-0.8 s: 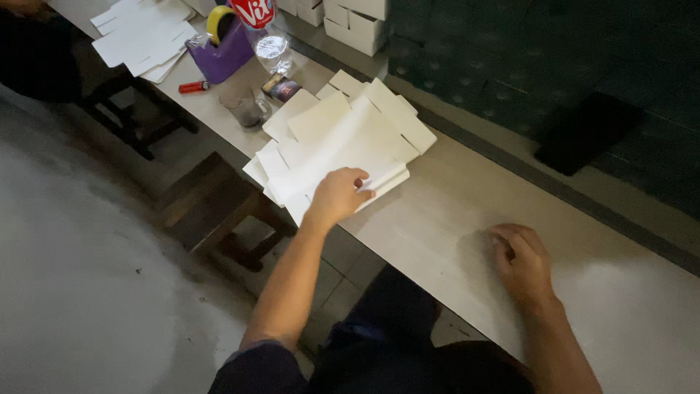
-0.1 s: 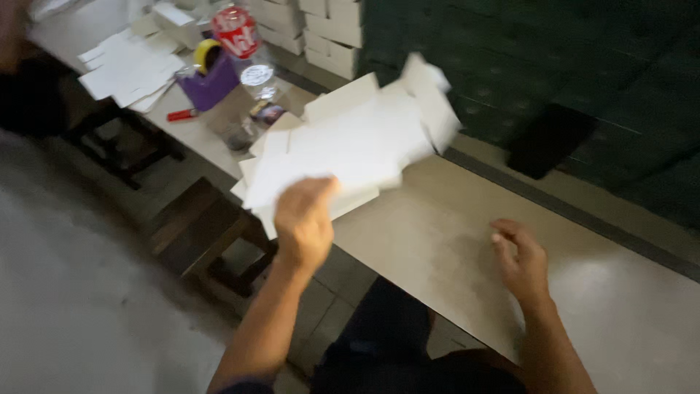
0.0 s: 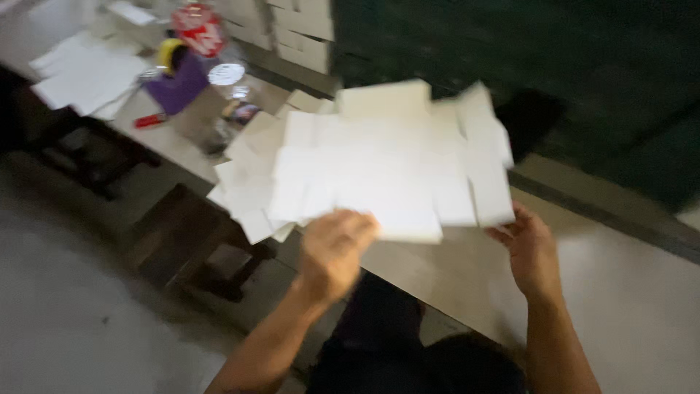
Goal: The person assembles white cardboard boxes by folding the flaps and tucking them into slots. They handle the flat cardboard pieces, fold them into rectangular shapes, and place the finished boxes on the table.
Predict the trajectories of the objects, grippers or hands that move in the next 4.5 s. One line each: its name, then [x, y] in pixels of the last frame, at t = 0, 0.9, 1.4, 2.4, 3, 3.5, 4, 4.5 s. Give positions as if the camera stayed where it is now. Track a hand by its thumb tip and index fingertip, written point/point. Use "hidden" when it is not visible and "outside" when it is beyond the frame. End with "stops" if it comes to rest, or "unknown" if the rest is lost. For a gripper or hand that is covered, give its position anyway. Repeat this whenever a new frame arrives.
white cardboard box blank: [388, 164] [487, 282] [473, 289] [490, 284] [500, 282] [512, 282] [502, 272] [483, 262]
left hand: [367, 234]/[379, 229] [428, 286]/[444, 272] [408, 288]/[415, 284] [447, 303]/[449, 303] [422, 288]/[424, 238] [449, 281]/[456, 252] [438, 292]/[436, 246] [440, 282]/[445, 286]
right hand: [541, 232]/[508, 210] [510, 359]/[535, 309] [532, 358]/[520, 331] [479, 320]/[476, 313] [467, 324]/[460, 293] [476, 299]/[480, 277] [447, 305]/[452, 285] [475, 310]/[465, 299]

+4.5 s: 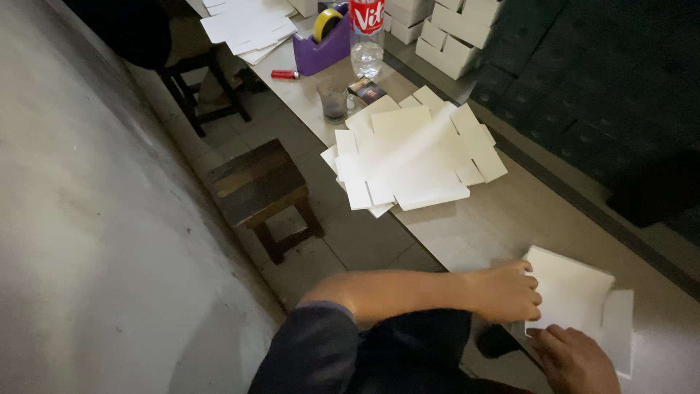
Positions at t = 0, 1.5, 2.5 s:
white cardboard box blank: [571, 306] [560, 314] [577, 291]
left hand: [521, 308]/[525, 314] [531, 339]/[538, 344] [525, 301]/[525, 296]
right hand: [539, 352]/[530, 338] [546, 375]/[545, 359] [577, 353]/[582, 352]

